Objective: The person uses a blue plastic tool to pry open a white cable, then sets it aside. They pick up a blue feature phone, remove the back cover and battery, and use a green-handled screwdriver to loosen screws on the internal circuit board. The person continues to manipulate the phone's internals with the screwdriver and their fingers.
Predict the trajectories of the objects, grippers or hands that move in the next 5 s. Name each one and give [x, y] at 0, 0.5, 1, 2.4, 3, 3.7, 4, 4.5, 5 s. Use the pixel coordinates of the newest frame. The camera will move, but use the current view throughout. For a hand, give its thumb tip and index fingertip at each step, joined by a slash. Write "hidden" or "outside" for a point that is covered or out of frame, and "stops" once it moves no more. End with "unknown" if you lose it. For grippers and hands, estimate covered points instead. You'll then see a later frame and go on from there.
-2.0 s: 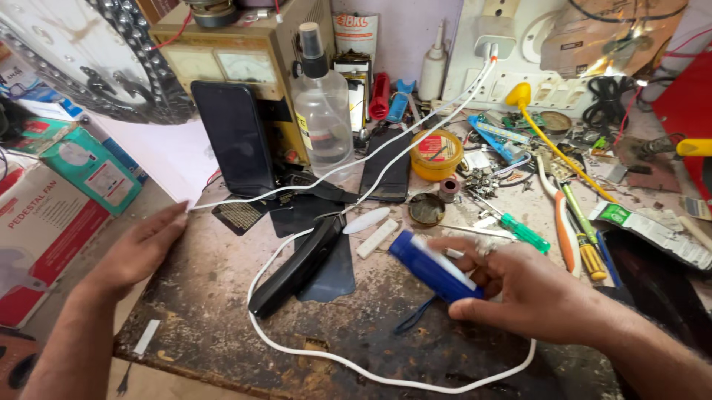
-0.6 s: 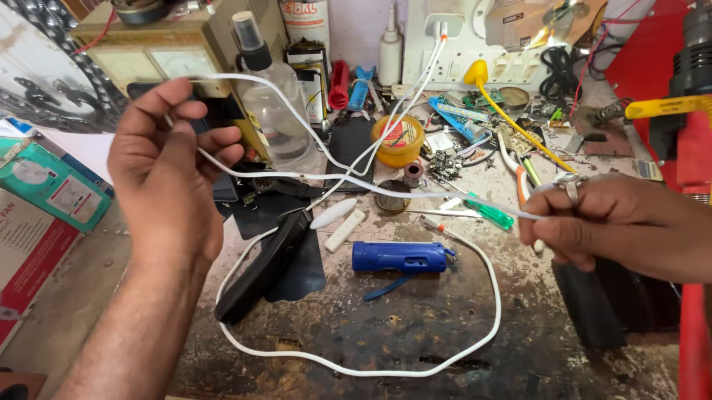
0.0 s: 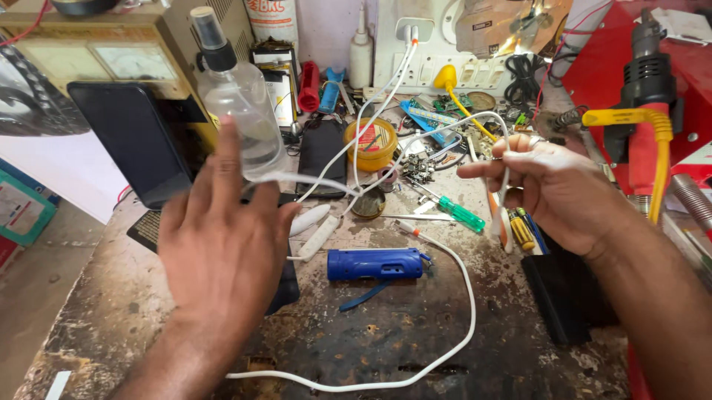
blue plastic flashlight: [375, 264] [375, 264] [386, 265] [390, 207] [393, 212] [397, 216] [391, 215] [379, 219] [384, 227]
white charging cable with white plug: [334, 187] [334, 194] [348, 212] [411, 139] [438, 145] [443, 145] [443, 143] [453, 150] [460, 155]
left hand: [296, 214]/[262, 207] [271, 218]/[287, 200] [386, 295]/[363, 244] [391, 236]/[372, 188] [362, 180]/[405, 184] [380, 190]/[403, 177] [377, 194]/[390, 169] [332, 187]/[370, 148] [348, 197]/[384, 161]
right hand: [515, 156]/[502, 160] [474, 196]/[472, 155] [477, 180]/[473, 165] [481, 160]/[477, 147] [480, 192]/[484, 176] [445, 232]/[466, 216] [436, 240]/[456, 225] [425, 253]/[425, 236] [422, 262]/[418, 247]

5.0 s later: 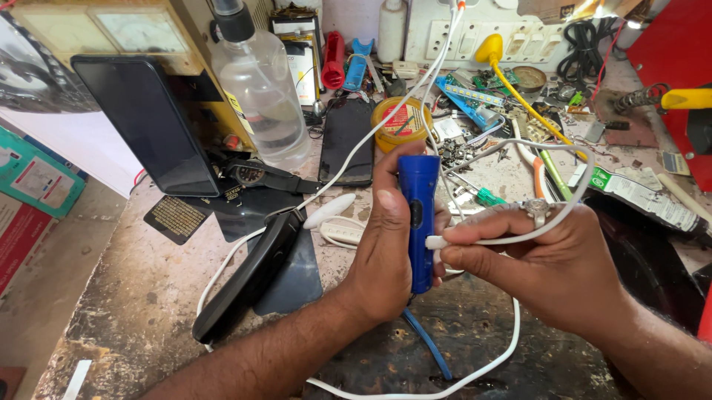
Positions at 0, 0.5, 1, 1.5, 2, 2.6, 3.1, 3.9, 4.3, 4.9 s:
blue plastic flashlight: [419, 223] [432, 222] [425, 221] [455, 235] [454, 242] [456, 241] [395, 183] [438, 223] [437, 224] [442, 226]
white charging cable with white plug: [508, 141] [507, 149] [421, 152] [480, 139] [479, 156] [478, 161] [487, 177] [495, 177] [392, 197] [405, 189]
left hand: [383, 190]/[420, 148] [418, 189]/[436, 162] [400, 177]/[448, 143] [428, 197]/[467, 158] [379, 215]/[467, 235] [390, 212]/[462, 211] [403, 183]/[403, 170] [408, 201]/[439, 174] [405, 200]/[446, 182] [407, 200]/[454, 186]
right hand: [458, 261]/[454, 244] [457, 265]/[451, 234] [473, 244]/[471, 189] [487, 242]/[489, 159] [497, 246]/[484, 190] [496, 246]/[480, 187] [510, 192]/[518, 170] [448, 261]/[456, 239] [434, 267]/[449, 240] [446, 285]/[465, 250]

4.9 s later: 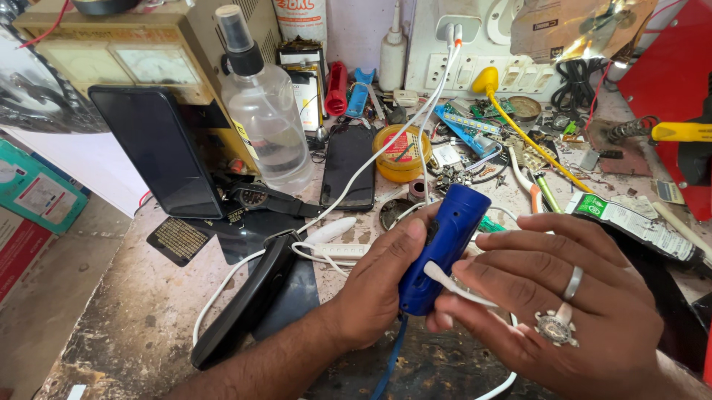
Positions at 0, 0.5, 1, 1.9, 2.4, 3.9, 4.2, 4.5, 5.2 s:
blue plastic flashlight: [443, 249] [451, 292] [450, 312] [456, 252] [462, 266] [434, 241] [422, 248] [420, 251] [415, 249]
white charging cable with white plug: [406, 212] [395, 234] [393, 253] [391, 246] [389, 245] [367, 262] [350, 262] [347, 262] [339, 259]
left hand: [409, 222]/[456, 208] [437, 232]/[491, 261] [433, 229]/[473, 274] [473, 283]/[461, 218] [466, 309]/[454, 232] [437, 265]/[448, 224] [425, 223]/[435, 227] [421, 220]/[430, 238] [413, 217]/[424, 238]
right hand: [446, 309]/[465, 275] [641, 280]/[488, 300] [484, 281]/[448, 307] [524, 201]/[478, 199] [483, 295]/[469, 229] [441, 291]/[446, 274] [441, 274]/[439, 250] [443, 270]/[435, 247] [445, 274]/[440, 253]

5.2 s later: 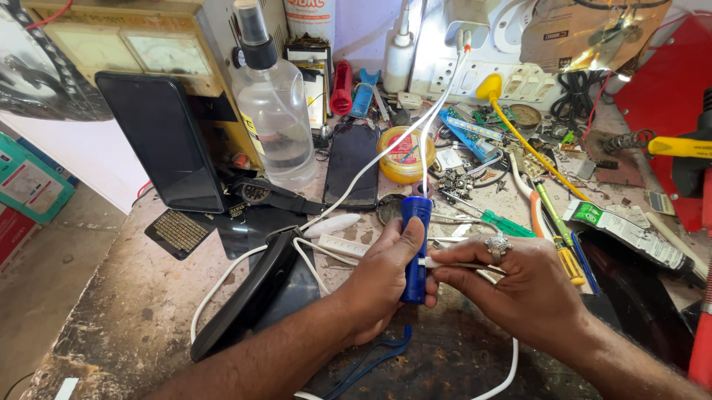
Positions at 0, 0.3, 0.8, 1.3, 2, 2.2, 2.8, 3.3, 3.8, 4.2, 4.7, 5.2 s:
white charging cable with white plug: [339, 258] [343, 259] [347, 262] [347, 262] [351, 264] [353, 263] [352, 264] [346, 264] [349, 264] stops
left hand: [414, 219]/[424, 240] [418, 223]/[426, 243] [421, 227]/[432, 243] [418, 224]/[429, 237] [423, 227]/[432, 240] [422, 226]/[432, 239] [421, 224]/[432, 237] [417, 223]/[428, 238] [422, 228]/[430, 239] stops

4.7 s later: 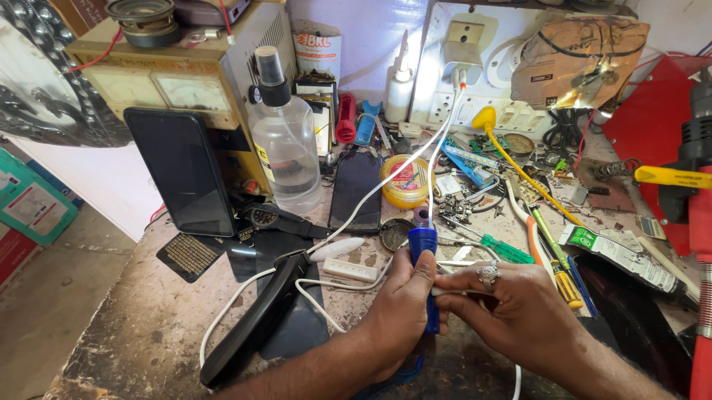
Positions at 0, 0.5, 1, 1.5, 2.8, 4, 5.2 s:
blue plastic flashlight: [427, 280] [425, 280] [413, 265] [422, 268] [192, 279] [189, 306] [189, 306]
white charging cable with white plug: [356, 288] [358, 288] [341, 287] [343, 287] [365, 284] [361, 282] [356, 296]
left hand: [429, 253]/[435, 264] [424, 253]/[434, 265] [403, 235]/[423, 249] [414, 244]/[437, 254] [201, 280]/[188, 262] [367, 393]/[393, 359] outside/[473, 353]
right hand: [442, 301]/[435, 279] [439, 306]/[435, 279] [458, 277]/[457, 263] [450, 297]/[435, 281] [475, 256]/[468, 226] [546, 380]/[513, 360] outside

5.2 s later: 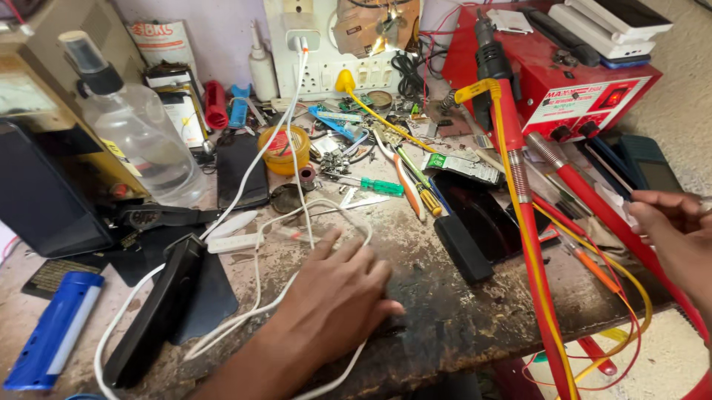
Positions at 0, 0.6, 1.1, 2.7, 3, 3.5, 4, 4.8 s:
white charging cable with white plug: [258, 267] [244, 269] [246, 272] [190, 280] [188, 294] [186, 304] stops
blue feature phone: [647, 164] [643, 152] [631, 144] [373, 258] [373, 256] [368, 276] stops
left hand: [397, 310]/[372, 281] [374, 275]/[349, 259] [387, 283]/[379, 238] [333, 233]/[327, 205] [331, 272]/[318, 255] [311, 274]/[301, 251] [333, 254]/[321, 247] [328, 226]/[322, 217]
right hand: [635, 205]/[638, 200] [620, 176]/[667, 174] [606, 169]/[652, 149] unknown

